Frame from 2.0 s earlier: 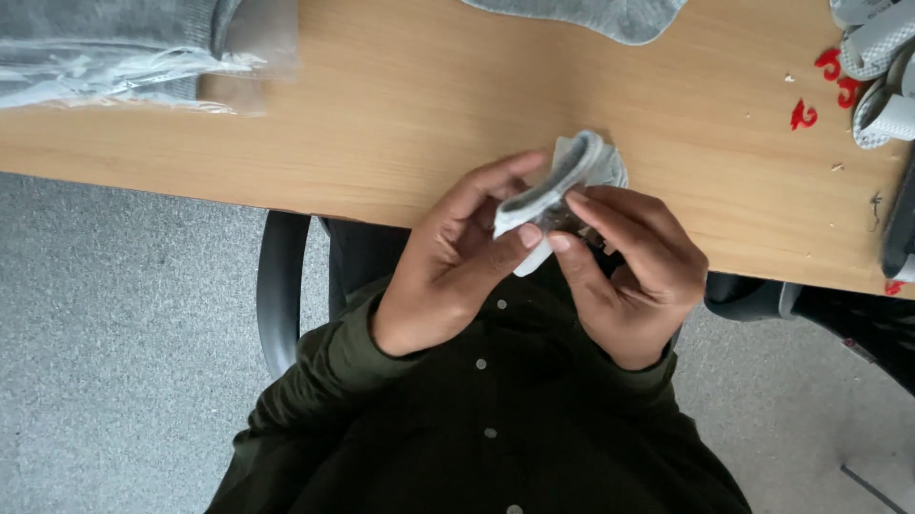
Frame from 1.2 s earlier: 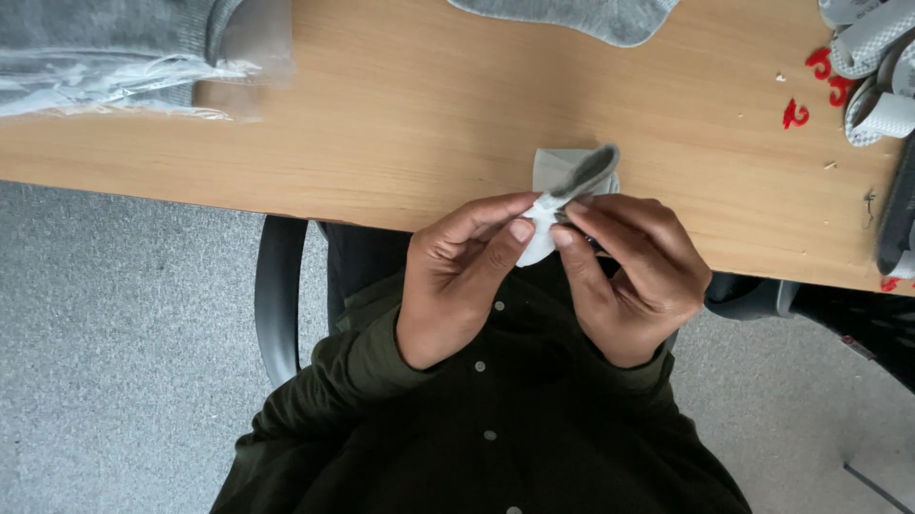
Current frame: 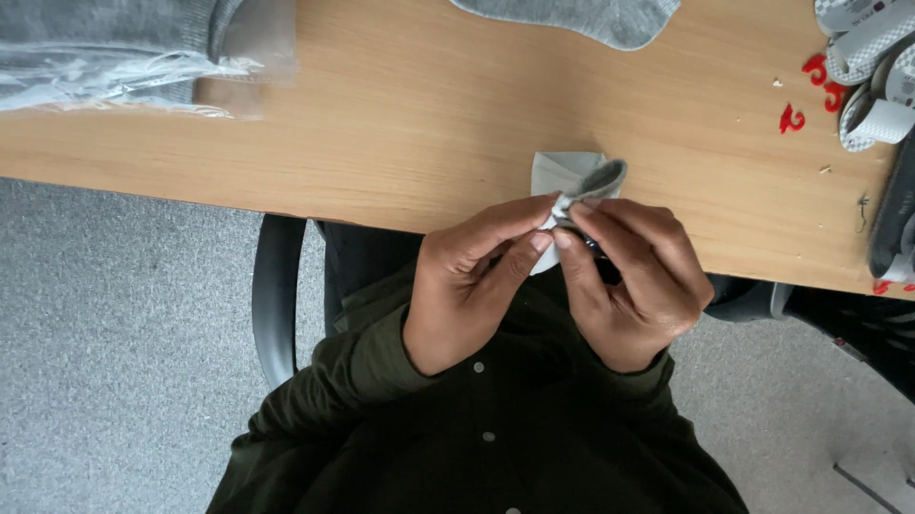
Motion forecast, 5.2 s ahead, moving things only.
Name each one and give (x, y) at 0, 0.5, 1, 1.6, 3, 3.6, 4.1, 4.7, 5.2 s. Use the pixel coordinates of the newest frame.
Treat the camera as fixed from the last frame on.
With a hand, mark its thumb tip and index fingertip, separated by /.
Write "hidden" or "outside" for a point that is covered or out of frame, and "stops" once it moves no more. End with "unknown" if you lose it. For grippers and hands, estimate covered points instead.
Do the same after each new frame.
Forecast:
grey ankle sock: (572, 183) (554, 196) (573, 185) (571, 187) (564, 206) (567, 208) (554, 222) (557, 231) (667, 148)
blue thread snips: (585, 238) (606, 236) (577, 234) (588, 243) (582, 245) (581, 245) (601, 250) (633, 224) (716, 226)
left hand: (545, 247)/(558, 205) (504, 209)/(517, 193) (515, 218)/(535, 203) (510, 217)/(525, 213) (515, 282)/(535, 171) (508, 225)/(537, 192) (508, 222)/(538, 196) (507, 210)/(538, 198) (559, 266)/(591, 235)
right hand: (558, 221)/(576, 209) (568, 221)/(595, 199) (552, 220)/(564, 204) (561, 224)/(573, 211) (550, 239)/(574, 210) (558, 227)/(567, 212) (579, 223)/(589, 209) (614, 215)/(621, 191) (748, 195)/(775, 177)

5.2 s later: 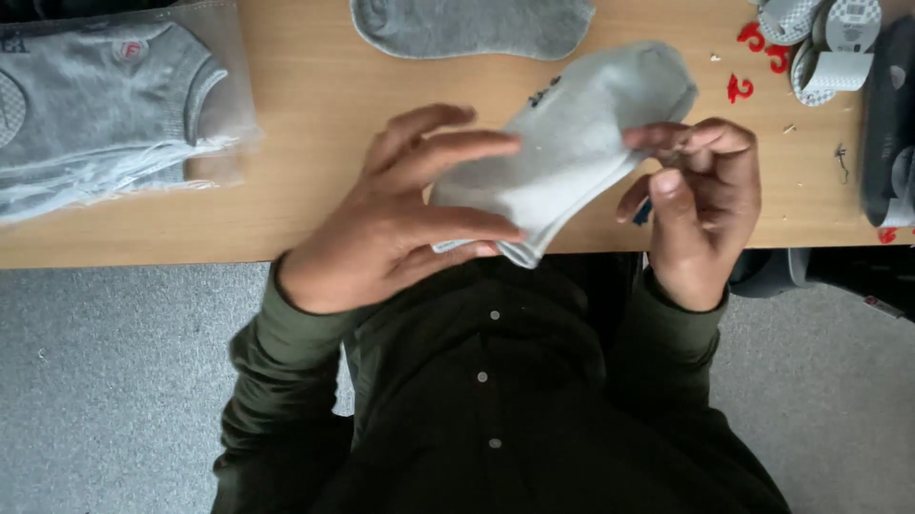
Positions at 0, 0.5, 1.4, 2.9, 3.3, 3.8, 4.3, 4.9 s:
grey ankle sock: (569, 143) (505, 145) (500, 162) (512, 170) (504, 174) (490, 188) (491, 196) (495, 202)
blue thread snips: (648, 204) (551, 189) (503, 231) (503, 232) (509, 229) (506, 229) (508, 226) (516, 225)
left hand: (500, 266)/(519, 232) (440, 176)/(417, 152) (410, 176)/(435, 160) (472, 250)/(467, 170) (465, 229)/(472, 200) (466, 237)/(464, 193) (471, 240)/(471, 197) (476, 244)/(474, 202)
right hand: (666, 170)/(691, 149) (526, 184)/(531, 155) (474, 228)/(473, 199) (486, 227)/(491, 209) (490, 225)/(502, 203) (489, 228)/(497, 207) (495, 226)/(501, 212) (501, 221)/(506, 210)

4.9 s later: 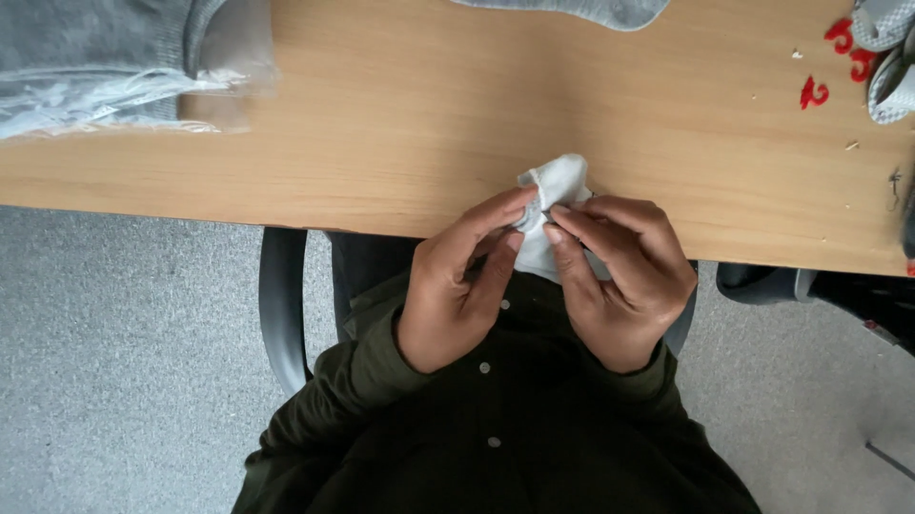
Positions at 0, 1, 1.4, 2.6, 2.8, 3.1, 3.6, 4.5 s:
grey ankle sock: (549, 200) (543, 234) (540, 238) (545, 250) (544, 252) (544, 226) (472, 173) (488, 151)
blue thread snips: (569, 230) (598, 237) (599, 240) (602, 249) (604, 250) (623, 208) (694, 177) (720, 151)
left hand: (520, 244)/(525, 197) (505, 235)/(537, 201) (504, 235)/(535, 204) (503, 238)/(543, 217) (502, 237)/(543, 215) (474, 211)/(486, 186) (413, 151)/(426, 114) (427, 131)/(403, 127)
right hand: (551, 222)/(562, 212) (562, 220)/(579, 197) (562, 225)/(580, 199) (565, 231)/(575, 212) (566, 233)/(572, 213) (592, 199)/(602, 171) (672, 155)/(689, 136) (541, 230)/(542, 164)

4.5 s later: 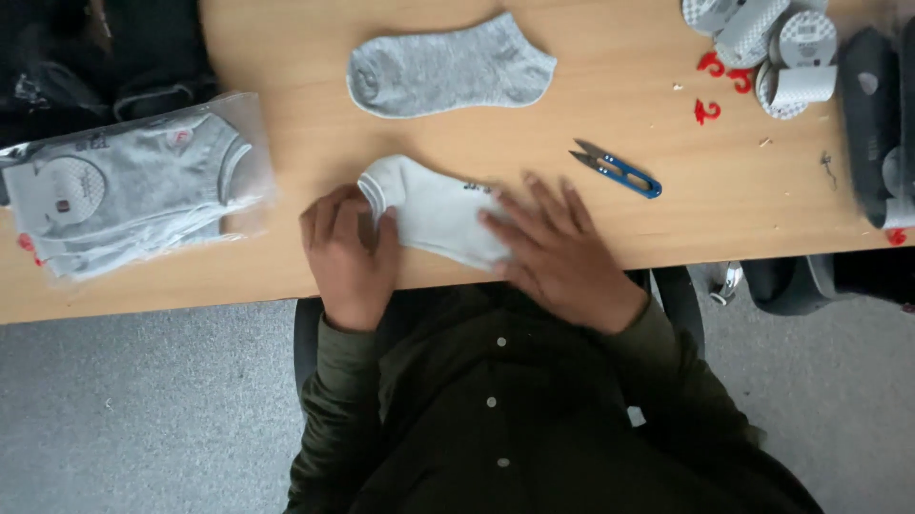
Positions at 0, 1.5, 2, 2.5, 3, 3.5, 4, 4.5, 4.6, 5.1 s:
grey ankle sock: (436, 213) (518, 325) (483, 381) (506, 308) (525, 307) (518, 303) (498, 263) (487, 206) stops
left hand: (390, 209)/(371, 210) (519, 334)/(517, 326) (500, 305)/(464, 331) (447, 265)/(498, 265) (480, 281)/(494, 264) (483, 272)/(488, 261) (380, 240)/(395, 247) (384, 205)/(383, 188) (391, 213)/(396, 200) (415, 237)/(429, 213)
right hand: (490, 265)/(478, 213) (595, 308)/(534, 329) (531, 427)/(516, 408) (526, 302)/(488, 280) (538, 299)/(496, 274) (524, 344)/(482, 307) (556, 276)/(542, 255) (556, 204)/(578, 186) (557, 198)/(604, 164) (546, 225)/(533, 206)

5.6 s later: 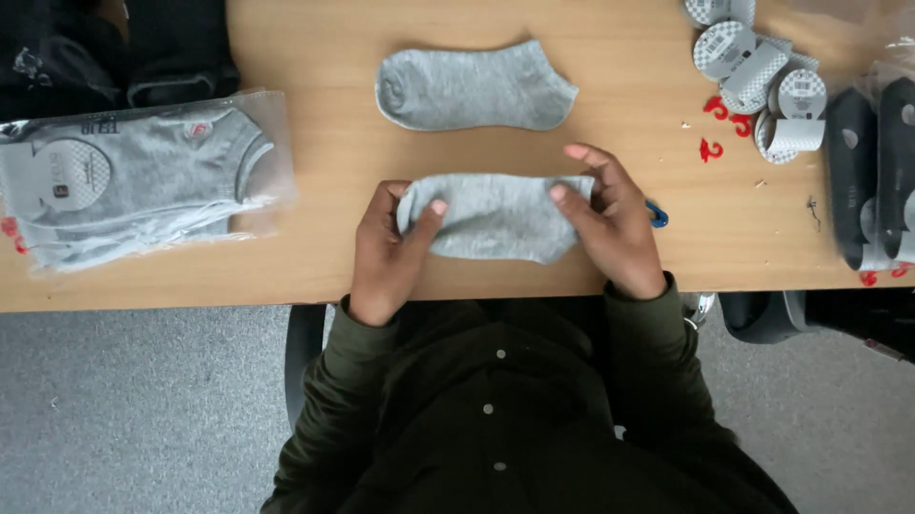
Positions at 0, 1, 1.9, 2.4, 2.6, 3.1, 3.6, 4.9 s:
grey ankle sock: (493, 217) (466, 86) (472, 85) (466, 81) (467, 75) hidden hidden hidden
grey ankle sock: (476, 89) hidden hidden hidden hidden (487, 114) (481, 110) (478, 104)
left hand: (436, 207)/(427, 202) (391, 64)/(383, 36) (446, 124)/(453, 111) (415, 127)/(429, 87) (417, 102)/(421, 89) (430, 89)/(418, 53) (428, 102)/(426, 85) (419, 78)/(409, 73)
right hand: (564, 192)/(577, 151) (534, 57)/(528, 49) (487, 148)/(475, 94) (510, 127)/(497, 103) (507, 127)/(500, 99) (551, 79)/(563, 43) (530, 96)/(509, 62) (556, 78)/(527, 68)

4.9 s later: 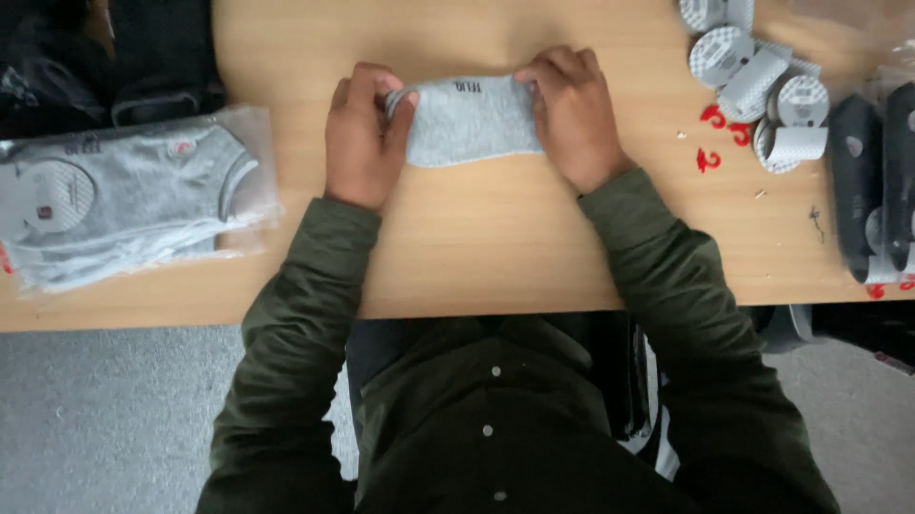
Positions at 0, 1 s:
grey ankle sock: (469, 120) (489, 119)
left hand: (408, 97)/(398, 91) (443, 126)/(455, 112)

